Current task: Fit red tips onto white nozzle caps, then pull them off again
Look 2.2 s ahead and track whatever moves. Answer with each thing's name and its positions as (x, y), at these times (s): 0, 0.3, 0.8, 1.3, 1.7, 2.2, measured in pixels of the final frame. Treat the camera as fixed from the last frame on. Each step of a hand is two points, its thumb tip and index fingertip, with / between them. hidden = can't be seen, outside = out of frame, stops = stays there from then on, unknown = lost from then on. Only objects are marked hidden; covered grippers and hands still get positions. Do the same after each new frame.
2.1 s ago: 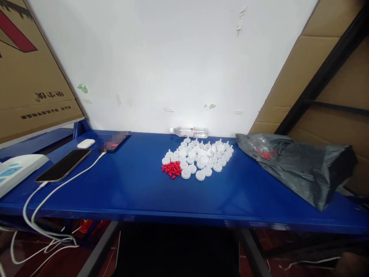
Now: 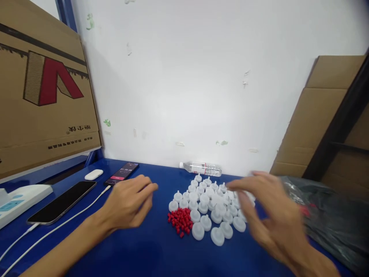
white nozzle cap: (174, 205) (174, 205) (174, 205) (174, 205) (190, 198) (199, 204)
left hand: (153, 192)/(157, 188) (168, 178)/(170, 179) (171, 188)/(174, 190) (174, 199)/(165, 204) (182, 196)/(185, 197) (175, 191)/(180, 188)
right hand: (242, 201)/(234, 192) (211, 195)/(203, 194) (215, 199)/(205, 197) (214, 202)/(204, 201) (202, 214)/(198, 191) (203, 212)/(198, 199)

